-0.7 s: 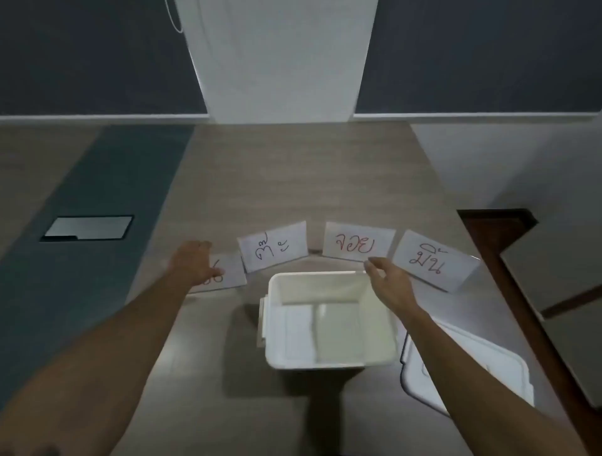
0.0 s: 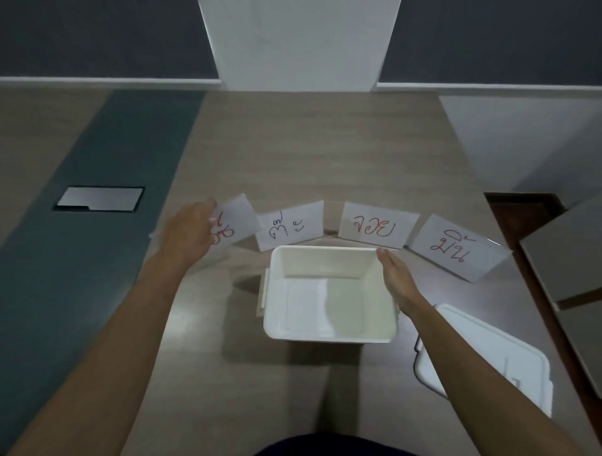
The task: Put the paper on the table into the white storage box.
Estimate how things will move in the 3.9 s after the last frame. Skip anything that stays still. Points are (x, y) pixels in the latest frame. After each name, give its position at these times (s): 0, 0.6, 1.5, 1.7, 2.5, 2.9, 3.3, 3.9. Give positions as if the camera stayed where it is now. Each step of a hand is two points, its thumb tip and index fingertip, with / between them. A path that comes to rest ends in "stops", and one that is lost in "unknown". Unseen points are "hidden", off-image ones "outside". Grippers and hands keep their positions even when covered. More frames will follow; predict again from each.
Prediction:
white paper name card with red writing: (218, 227) (343, 327) hidden hidden hidden hidden hidden hidden
white paper name card with dark writing: (290, 226) (290, 226) (292, 228) (302, 195) hidden hidden hidden hidden
white paper name card with red writing: (377, 226) (377, 226) (377, 226) (377, 226) (377, 226) (373, 225) (348, 225) hidden
white plastic storage box: (329, 294) (326, 293) (338, 292) (340, 289) (337, 288) (341, 288) (346, 281) (351, 275)
left hand: (208, 223)/(208, 218) (342, 318)/(337, 316) (282, 219)/(279, 217) (284, 193)/(281, 192) (340, 296)/(327, 301) (286, 272)/(285, 251) (287, 264)/(287, 245) (296, 259)/(297, 239)
right hand: (381, 249)/(371, 254) (384, 246)/(370, 249) (393, 246)/(384, 248) (394, 244)/(385, 245) (391, 243)/(383, 243) (383, 214)/(381, 208) (380, 225)/(378, 218) (410, 243)/(412, 230)

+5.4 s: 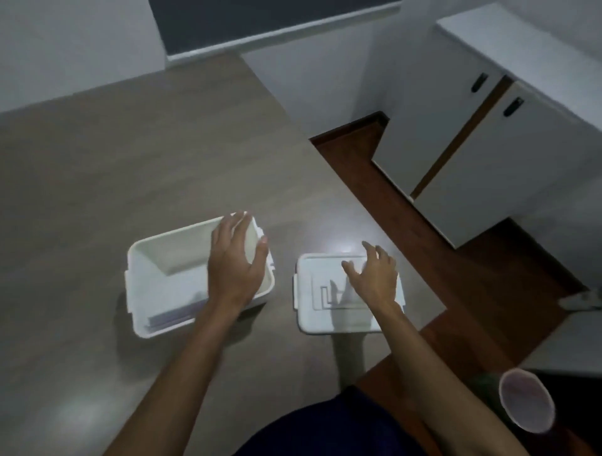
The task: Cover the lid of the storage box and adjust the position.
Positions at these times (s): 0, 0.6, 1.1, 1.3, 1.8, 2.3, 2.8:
white plastic storage box: (196, 276) (215, 282) (215, 282) (215, 282) (194, 276) (182, 285) (149, 223)
white storage box lid: (346, 293) (373, 296) (230, 260) (206, 270) (196, 266) (185, 282) (152, 216)
left hand: (259, 238)/(248, 218) (352, 279)/(321, 252) (184, 264)/(148, 247) (159, 281)/(125, 268) (148, 280)/(139, 291) (127, 313)/(108, 305) (93, 238)/(84, 237)
right hand: (344, 261)/(365, 246) (394, 288)/(425, 288) (266, 240)/(288, 229) (237, 246)/(261, 231) (227, 237)/(262, 230) (229, 254)/(250, 236) (190, 193)/(211, 187)

